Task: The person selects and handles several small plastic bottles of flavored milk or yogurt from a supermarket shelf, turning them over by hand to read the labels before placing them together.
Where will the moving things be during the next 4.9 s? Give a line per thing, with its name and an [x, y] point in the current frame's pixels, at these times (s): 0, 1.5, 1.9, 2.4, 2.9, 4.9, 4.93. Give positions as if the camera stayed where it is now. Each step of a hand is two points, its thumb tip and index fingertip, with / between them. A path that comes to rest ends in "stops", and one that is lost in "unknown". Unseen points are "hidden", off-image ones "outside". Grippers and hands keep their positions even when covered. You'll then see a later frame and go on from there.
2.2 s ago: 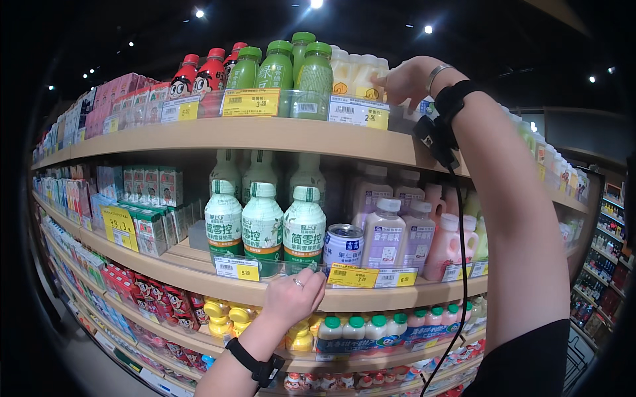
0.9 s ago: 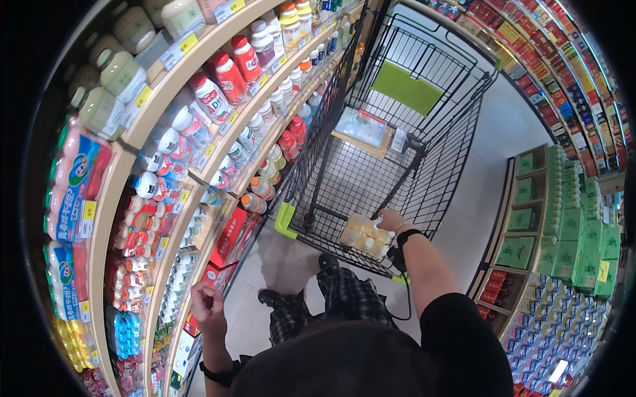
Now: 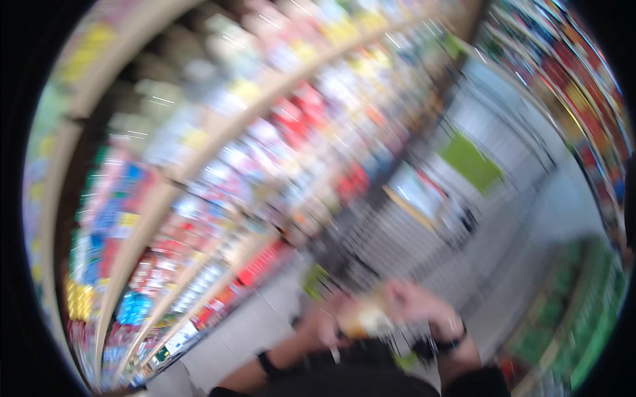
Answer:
pale yellow milk bottle with handle: [374, 310] [153, 289] [54, 305] hidden hidden hidden hidden
pale yellow milk bottle with handle: [350, 322] [111, 353] [78, 347] [93, 336] [83, 320] hidden hidden
left hand: [354, 339]/[359, 307] [99, 346]/[96, 325] [66, 332]/[66, 322] [79, 309]/[81, 309] [69, 295]/[67, 285] unknown
right hand: [385, 317]/[392, 303] [161, 351]/[138, 324] unknown

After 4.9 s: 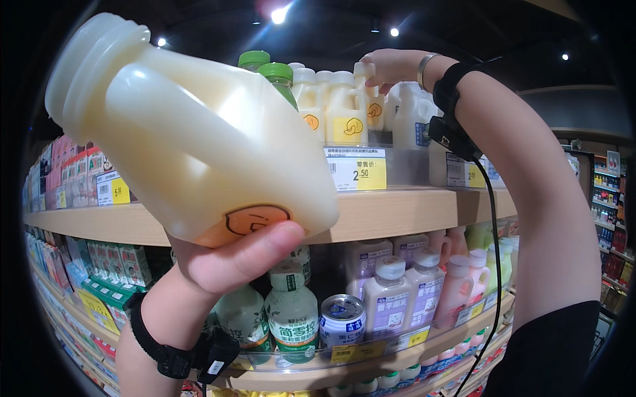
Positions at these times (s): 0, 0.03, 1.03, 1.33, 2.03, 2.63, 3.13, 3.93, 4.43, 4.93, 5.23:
pale yellow milk bottle with handle: [204, 144] [203, 145] [180, 168] [180, 164] [180, 167] [150, 154] [291, 70] [321, 99] [319, 99] [317, 105] [314, 106]
pale yellow milk bottle with handle: [346, 112] [346, 112] [336, 89] [333, 98] [342, 94] stops
pale yellow milk bottle with handle: [308, 107] [308, 107] [308, 107] [308, 107] [298, 84] [288, 81] stops
left hand: [293, 253]/[270, 163] [290, 251]/[266, 163] [260, 238]/[240, 145] [261, 242]/[240, 147] [240, 237]/[219, 143] [285, 229]/[230, 111] [295, 137]/[244, 65] [350, 160]/[341, 126] [315, 175]/[295, 128] [297, 211]/[294, 152] [297, 213]/[292, 155]
right hand: [363, 83]/[364, 77] [366, 85]/[364, 78] [333, 75]/[324, 54] [333, 85]/[326, 66] [285, 72]/[279, 52] [288, 41]/[278, 27] [302, 1]/outside [321, 91]/[303, 74] [329, 97]/[307, 73] [336, 134]/[314, 111] [334, 134]/[325, 132]

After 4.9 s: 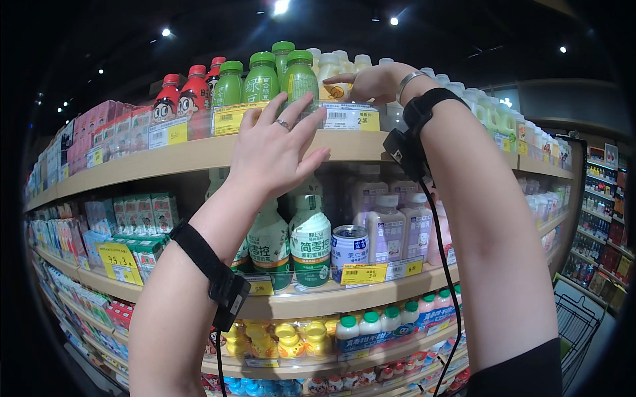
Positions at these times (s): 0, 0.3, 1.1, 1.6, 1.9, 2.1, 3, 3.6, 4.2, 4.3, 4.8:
pale yellow milk bottle with handle: [332, 81] [329, 82] hidden hidden hidden hidden hidden hidden [312, 68] stops
pale yellow milk bottle with handle: hidden hidden hidden hidden hidden hidden outside outside [506, 327] [494, 290] [346, 61]
pale yellow milk bottle with handle: hidden hidden hidden outside outside outside [506, 392] [470, 389] outside outside [287, 385]
left hand: [320, 149]/[318, 110] [320, 150]/[317, 112] [375, 375]/[380, 329] outside outside outside [508, 396]/[500, 392] [460, 389]/[470, 386] outside/[371, 393] outside/[342, 391] outside/[289, 384]
right hand: [345, 103]/[328, 87] [343, 103]/[336, 104] [522, 310]/[520, 308] outside outside outside outside outside [530, 314]/[530, 295] [534, 271]/[528, 247] [350, 27]/[359, 28]

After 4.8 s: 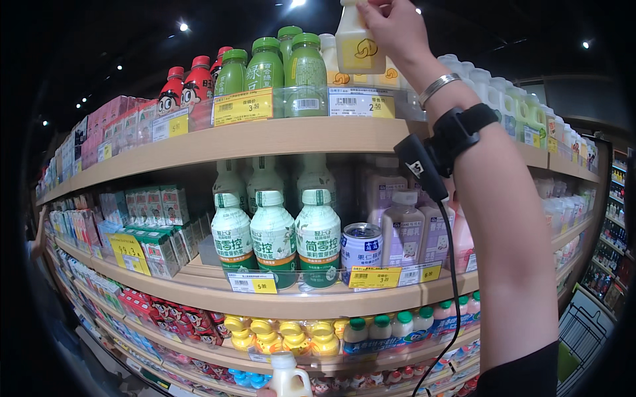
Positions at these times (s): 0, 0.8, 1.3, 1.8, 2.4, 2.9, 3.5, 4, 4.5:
pale yellow milk bottle with handle: [360, 42] [355, 65] stops
pale yellow milk bottle with handle: [289, 381] [292, 281] [412, 70] [369, 48] [354, 60] [355, 44] [355, 57] [359, 53] hidden
left hand: [282, 394]/[293, 381] [258, 296]/[295, 251] [384, 98]/[374, 76] [409, 121]/[383, 90] [402, 118]/[383, 86] [397, 117]/[381, 87] [398, 122]/[382, 89] [405, 123]/[391, 86] [408, 268]/[425, 237]
right hand: [362, 5]/[373, 6] [371, 317]/[363, 250] [417, 95]/[428, 74] [355, 51]/[374, 53] [357, 79]/[358, 78] [349, 44]/[355, 48] [354, 67]/[366, 68] [372, 84]/[367, 85] [592, 291]/[586, 285]

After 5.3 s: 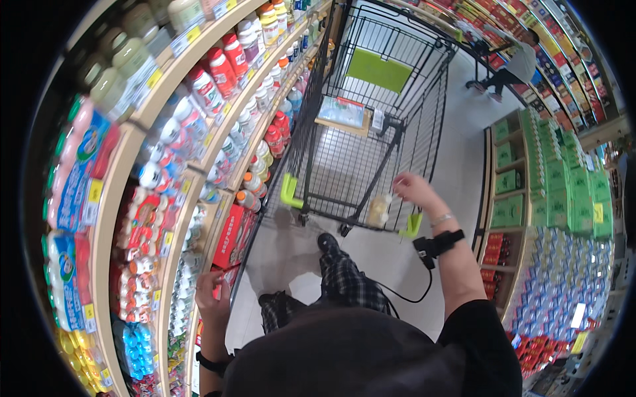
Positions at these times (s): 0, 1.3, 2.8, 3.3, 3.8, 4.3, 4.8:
left hand: [224, 283]/[222, 276] [261, 262]/[251, 254] unknown
right hand: [392, 188]/[393, 185] [329, 142]/[333, 136] unknown

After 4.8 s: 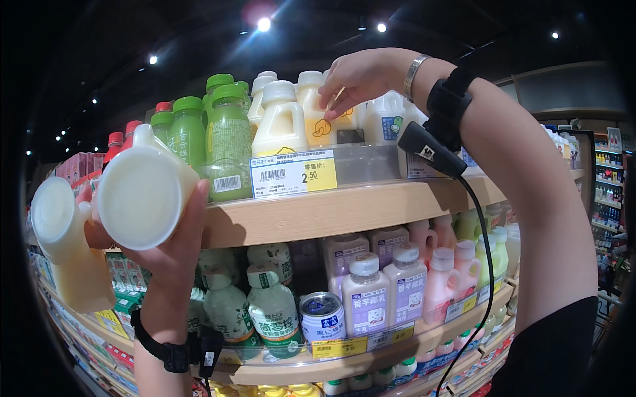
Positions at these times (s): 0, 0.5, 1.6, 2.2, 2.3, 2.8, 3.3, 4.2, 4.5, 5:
pale yellow milk bottle with handle: [345, 111] [341, 102] [350, 109] [351, 124] [351, 124] [351, 124] [351, 124] [351, 124] hidden hidden
pale yellow milk bottle with handle: [72, 248] [75, 246] [84, 244] [98, 221] [119, 233] [297, 286] [392, 86] [337, 134] stops
pale yellow milk bottle with handle: [147, 189] [169, 190] [181, 187] [236, 255] [182, 362] outside outside [232, 299] [326, 172] [380, 72]
left hand: [197, 187]/[115, 163] [206, 191]/[124, 170] [226, 200]/[138, 168] [280, 316]/[178, 225] outside/[159, 275] outside/[266, 368] outside [206, 335]/[236, 246] [229, 123]/[294, 123] [343, 201]/[338, 154]
right hand: [316, 96]/[319, 108] [351, 85]/[347, 90] [356, 91]/[358, 99] [332, 85]/[315, 75] [258, 161]/[210, 109] [278, 281]/[265, 218] [426, 52]/[397, 38] [303, 59]/[288, 53] [321, 69]/[282, 42] [371, 35]/[377, 16]

